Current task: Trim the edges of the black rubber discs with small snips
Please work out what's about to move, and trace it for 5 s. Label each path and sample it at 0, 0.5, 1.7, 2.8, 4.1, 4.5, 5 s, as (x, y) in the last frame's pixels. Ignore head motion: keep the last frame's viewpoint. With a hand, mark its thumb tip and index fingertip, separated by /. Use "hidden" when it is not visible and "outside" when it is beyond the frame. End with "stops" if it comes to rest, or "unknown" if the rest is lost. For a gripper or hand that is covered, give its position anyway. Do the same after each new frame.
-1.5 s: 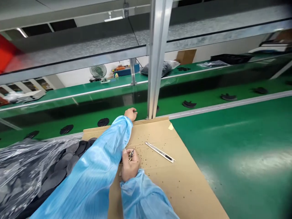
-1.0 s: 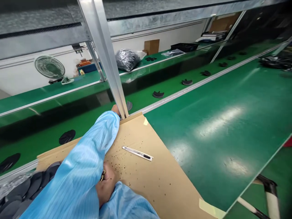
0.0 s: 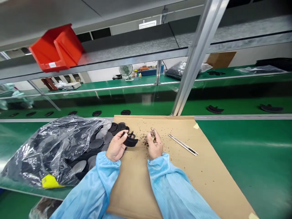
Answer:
small metal snips: (153, 134) (137, 145) (137, 145) (138, 145) (137, 147) (133, 151) (132, 150)
stack of black rubber discs: (130, 139) (124, 140) (124, 140) (124, 139) (123, 141) (125, 145) (125, 146)
left hand: (128, 134)/(127, 130) (128, 139)/(126, 133) (127, 139)/(125, 132) (127, 139)/(124, 132) (124, 136)/(124, 136) (128, 138)/(129, 138) (128, 139)/(129, 138)
right hand: (149, 134)/(151, 129) (135, 146)/(134, 139) (138, 146)/(134, 140) (138, 146)/(135, 141) (135, 150)/(133, 143) (132, 152)/(130, 147) (137, 153)/(132, 148)

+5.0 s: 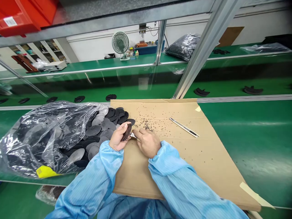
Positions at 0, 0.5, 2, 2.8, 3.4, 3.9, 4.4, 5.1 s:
small metal snips: (134, 135) (145, 127) (145, 125) (143, 128) (144, 127) (141, 132) (148, 128) (152, 125)
stack of black rubber discs: (127, 132) (123, 124) (134, 124) (135, 128) (136, 129) (135, 127) (131, 125) (130, 96)
left hand: (129, 124)/(130, 123) (117, 118)/(118, 118) (131, 127)/(128, 121) (133, 129)/(133, 125) (135, 131)/(135, 127) (132, 127)/(133, 125) (131, 125)/(129, 121) (137, 106)/(137, 101)
right hand: (138, 138)/(133, 133) (141, 129)/(139, 123) (139, 125)/(140, 122) (134, 129)/(137, 130) (135, 129)/(139, 131) (136, 131)/(133, 129) (141, 125)/(140, 123) (147, 121)/(145, 122)

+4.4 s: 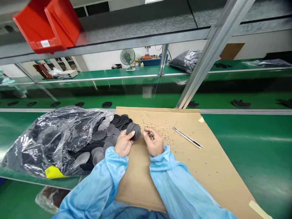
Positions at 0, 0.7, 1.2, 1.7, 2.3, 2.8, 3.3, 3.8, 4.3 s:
small metal snips: (151, 135) (155, 133) (155, 131) (154, 131) (152, 133) (151, 129) (152, 130) (151, 132) (163, 128)
stack of black rubber discs: (134, 131) (133, 103) stops
small bunch of black rubber discs: hidden hidden (128, 121) (125, 121) (125, 125) (127, 123) (129, 126) (142, 134) (153, 128)
left hand: (135, 131)/(133, 128) (141, 114)/(141, 109) (130, 128)/(129, 117) (124, 117)/(124, 115) (127, 123)/(126, 121) (127, 123)/(122, 120) (129, 124)/(126, 123) (142, 136)/(142, 128) (141, 140)/(139, 129)
right hand: (145, 132)/(144, 130) (150, 129)/(149, 129) (149, 129)/(148, 129) (148, 129)/(147, 129) (146, 130)/(146, 130) (145, 130)/(149, 124) (147, 131)/(149, 125) (145, 132)/(146, 130) (155, 126)/(157, 126)

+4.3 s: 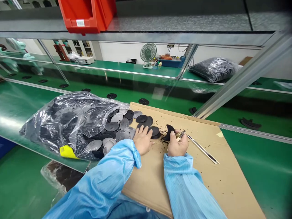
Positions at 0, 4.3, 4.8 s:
small bunch of black rubber discs: (169, 133) (163, 137) (163, 137)
left hand: (153, 142)/(152, 130) (135, 132)/(125, 119) (139, 132)/(137, 127)

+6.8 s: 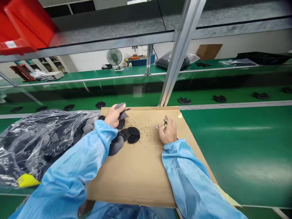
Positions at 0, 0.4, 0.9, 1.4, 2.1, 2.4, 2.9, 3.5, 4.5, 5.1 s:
small metal snips: (164, 124) (128, 130) (125, 134) (126, 135) (136, 131) (137, 131) (135, 131) (121, 140) (125, 140) (136, 126)
stack of black rubber discs: (122, 111) (111, 127) (114, 133) (114, 134) (112, 129) (112, 131) (113, 126) (112, 135) (117, 137) (115, 130)
left hand: (127, 105)/(123, 105) (113, 127)/(113, 125) (115, 128)/(116, 126) (115, 128)/(115, 127) (115, 128)/(112, 123) (114, 128)/(113, 123) (113, 128)/(113, 125) (114, 127)/(118, 128) (117, 129)/(121, 129) (117, 130)/(116, 128)
right hand: (160, 125)/(165, 116) (128, 133)/(128, 122) (125, 138)/(124, 129) (128, 137)/(124, 130) (134, 134)/(133, 127) (134, 134)/(135, 129) (132, 132)/(132, 128) (120, 142)/(118, 134) (125, 141)/(122, 137) (137, 129)/(136, 125)

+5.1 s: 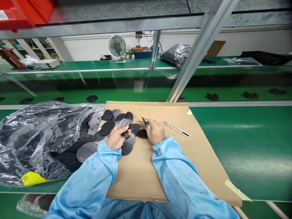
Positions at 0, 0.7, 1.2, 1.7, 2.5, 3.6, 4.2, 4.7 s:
small metal snips: (146, 122) (142, 131) (148, 130) (147, 131) (149, 131) (149, 132) (163, 123) (160, 124)
stack of black rubber discs: (125, 126) (130, 128) (130, 128) (133, 131) (134, 132) (131, 127) (127, 96) hidden
left hand: (129, 126)/(126, 124) (137, 131)/(135, 125) (134, 129)/(132, 125) (137, 133)/(136, 128) (137, 134)/(135, 130) (132, 127)/(131, 125) (131, 99)/(126, 89) (169, 98)/(164, 95)
right hand: (148, 126)/(146, 121) (143, 132)/(140, 128) (145, 131)/(143, 126) (139, 132)/(140, 129) (137, 133)/(142, 130) (143, 130)/(143, 128) (159, 120)/(159, 119) (158, 122)/(158, 120)

